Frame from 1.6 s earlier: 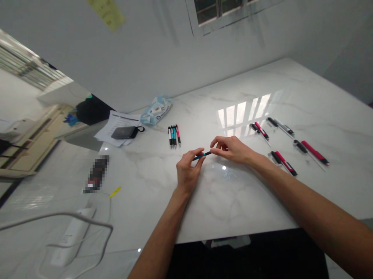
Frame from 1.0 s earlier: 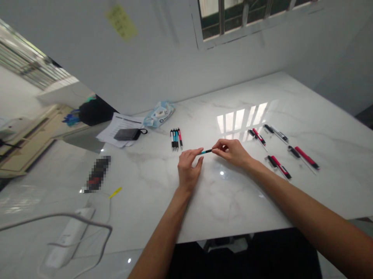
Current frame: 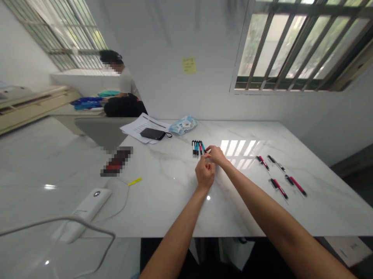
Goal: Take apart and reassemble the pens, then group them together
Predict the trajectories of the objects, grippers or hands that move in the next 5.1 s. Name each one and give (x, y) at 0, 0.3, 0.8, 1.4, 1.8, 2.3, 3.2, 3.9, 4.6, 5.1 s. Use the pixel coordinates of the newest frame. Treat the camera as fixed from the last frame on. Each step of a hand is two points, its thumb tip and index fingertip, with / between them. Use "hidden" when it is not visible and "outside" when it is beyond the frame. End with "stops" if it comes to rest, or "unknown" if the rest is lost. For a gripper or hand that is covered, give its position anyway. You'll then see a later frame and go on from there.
black pen grip section: (259, 159) (259, 159) (259, 159) (259, 151) (235, 155) (231, 155) (235, 160) (236, 159) (238, 157) (235, 161)
left hand: (210, 165)/(211, 158) (212, 166)/(212, 158) (231, 162)/(232, 160) (236, 154)/(237, 151) (238, 156)/(235, 154) (233, 156)/(235, 153) (238, 160)/(241, 158) (239, 160)/(241, 157) (242, 156)/(239, 151) (240, 154)/(234, 150)
right hand: (206, 155)/(207, 152) (214, 156)/(213, 153) (268, 161)/(259, 144) (261, 155)/(257, 142) (245, 156)/(243, 141) (253, 149)/(253, 148) (244, 156)/(243, 155) (246, 158)/(244, 158) (244, 154)/(248, 165) (272, 165)/(261, 146)

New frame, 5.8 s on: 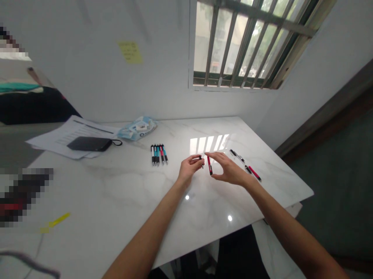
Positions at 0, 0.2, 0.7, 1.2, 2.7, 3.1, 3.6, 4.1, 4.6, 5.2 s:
red pen barrel with black clip: (210, 165) (207, 170) (206, 172) (207, 174) (204, 171) (205, 171) (206, 172) stops
black pen grip section: (199, 157) (203, 160) (204, 160) (205, 161) (202, 160) (204, 162) stops
left hand: (205, 160)/(202, 156) (208, 163)/(206, 160) (209, 163)/(207, 160) (212, 165)/(209, 160) (209, 164)/(205, 157) (211, 167)/(207, 158) stops
right hand: (214, 174)/(205, 153) (210, 180)/(202, 158) (228, 169)/(226, 170) (223, 158)/(222, 156) (225, 159)/(222, 157) (215, 156)/(212, 157) (223, 156)/(222, 155) (233, 173)/(233, 172) (222, 164)/(222, 163) (229, 162)/(228, 163)

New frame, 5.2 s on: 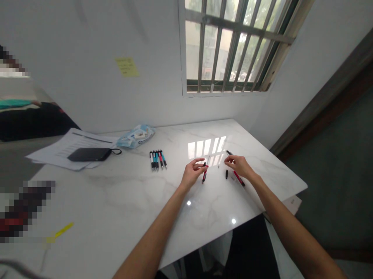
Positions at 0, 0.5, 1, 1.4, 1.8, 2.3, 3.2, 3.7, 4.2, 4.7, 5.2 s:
red pen barrel with black clip: (205, 175) (204, 177) (204, 177) (205, 177) (205, 177) (204, 177) (193, 165) (195, 166) (198, 167) (191, 163) (190, 163)
black pen grip section: (203, 164) (204, 166) (205, 166) hidden hidden hidden (221, 145) (216, 155) (206, 164) (197, 162) (198, 161)
black pen grip section: (227, 174) (218, 170) (212, 169) (206, 168) stops
left hand: (209, 167)/(205, 161) (209, 169)/(206, 162) (209, 169)/(206, 162) (209, 169)/(206, 162) (210, 169)/(206, 162) (209, 169)/(205, 160) (201, 163)/(200, 161) (199, 166)/(202, 164) (201, 167)/(202, 156) (194, 165)/(196, 153) (193, 165)/(193, 152)
right hand: (226, 163)/(225, 164) (212, 153)/(212, 152) (212, 154)/(212, 150) (213, 153)/(213, 148) (213, 153)/(213, 148) (211, 159)/(210, 153) (219, 148)/(217, 145) (215, 158)/(212, 152) (206, 165)/(202, 162) (197, 159)/(196, 159) (199, 162)/(199, 160)

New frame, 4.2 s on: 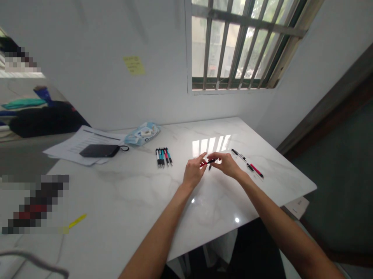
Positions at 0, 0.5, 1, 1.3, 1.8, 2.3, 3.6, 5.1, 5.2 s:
red pen barrel with black clip: (203, 164) (196, 160) (196, 160) (197, 160) (197, 160) (197, 160) (200, 161) (172, 158) (172, 158)
black pen grip section: (212, 161) (202, 159) (203, 158) (203, 159) (204, 159) (203, 159) (205, 162) (175, 163) (175, 164)
left hand: (206, 165)/(207, 153) (199, 162)/(201, 150) (198, 162)/(198, 149) (199, 162)/(199, 148) (200, 162)/(200, 149) (199, 162)/(200, 148) (201, 163)/(203, 152) (161, 164)/(157, 156) (160, 165)/(158, 157)
right hand: (211, 163)/(208, 159) (202, 156)/(201, 156) (204, 160)/(204, 157) (205, 155)/(207, 163) (207, 157)/(208, 161) (205, 160)/(206, 162) (204, 162)/(206, 163) (174, 160)/(174, 159) (173, 161)/(174, 160)

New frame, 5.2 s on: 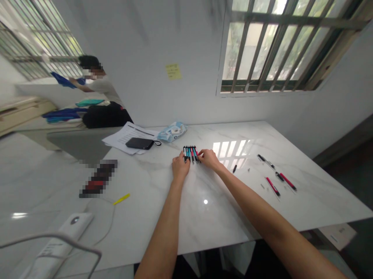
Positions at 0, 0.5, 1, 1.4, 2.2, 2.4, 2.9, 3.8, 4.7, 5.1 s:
red pen barrel with black clip: (273, 186) (273, 186) (273, 186) (274, 179) (218, 170) (220, 166) (218, 166) stops
black pen grip section: (235, 168) (235, 168) (235, 168) (235, 168) (234, 166) (230, 168) stops
left hand: (187, 159)/(186, 152) (193, 157)/(192, 148) (208, 160)/(211, 154) (219, 163)/(222, 160) (223, 161)/(224, 161) (227, 164)/(227, 164) (230, 169)/(228, 166) stops
right hand: (199, 157)/(199, 156) (236, 160)/(233, 156) (273, 179)/(273, 177) (273, 176)/(271, 173) (237, 167)/(235, 166) (232, 168)/(229, 167) (248, 165)/(247, 161) (232, 167)/(232, 163) (232, 167)/(232, 169) (233, 166)/(233, 172)

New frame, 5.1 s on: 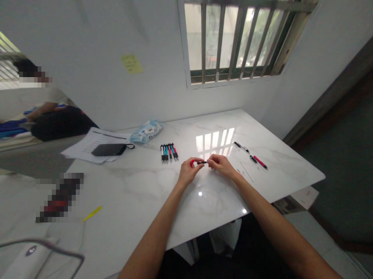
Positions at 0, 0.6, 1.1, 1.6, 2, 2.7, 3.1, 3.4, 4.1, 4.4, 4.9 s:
red pen barrel with black clip: (193, 164) (191, 162) (198, 163) (201, 165) (201, 168) (203, 169) (203, 169) (210, 160) (206, 164) (207, 165) (209, 167)
black pen grip section: (202, 162) (205, 165) (207, 166) (210, 165) (211, 167) hidden hidden hidden (208, 172) (209, 172) (211, 176)
thin pen ink refill: (247, 172) (247, 172) (247, 172) (247, 172) (247, 172) (247, 172) (247, 172) (247, 171) (245, 170) (245, 170) (225, 155)
left hand: (204, 164)/(204, 161) (204, 162)/(203, 157) (210, 164)/(208, 161) (213, 168)/(212, 166) (214, 170)/(213, 168) (216, 172)/(213, 172) (215, 172)/(214, 171) (210, 165)/(209, 165) (212, 165)/(213, 168) (212, 167)/(211, 169) (215, 170)/(215, 169)
right hand: (208, 160)/(210, 165) (205, 159)/(207, 170) (242, 167)/(241, 164) (236, 162)/(232, 161) (212, 164)/(212, 164) (205, 167)/(204, 168) (204, 169)/(201, 165) (214, 158)/(212, 152) (233, 161)/(232, 161) (253, 173)/(253, 175) (222, 158)/(222, 157)

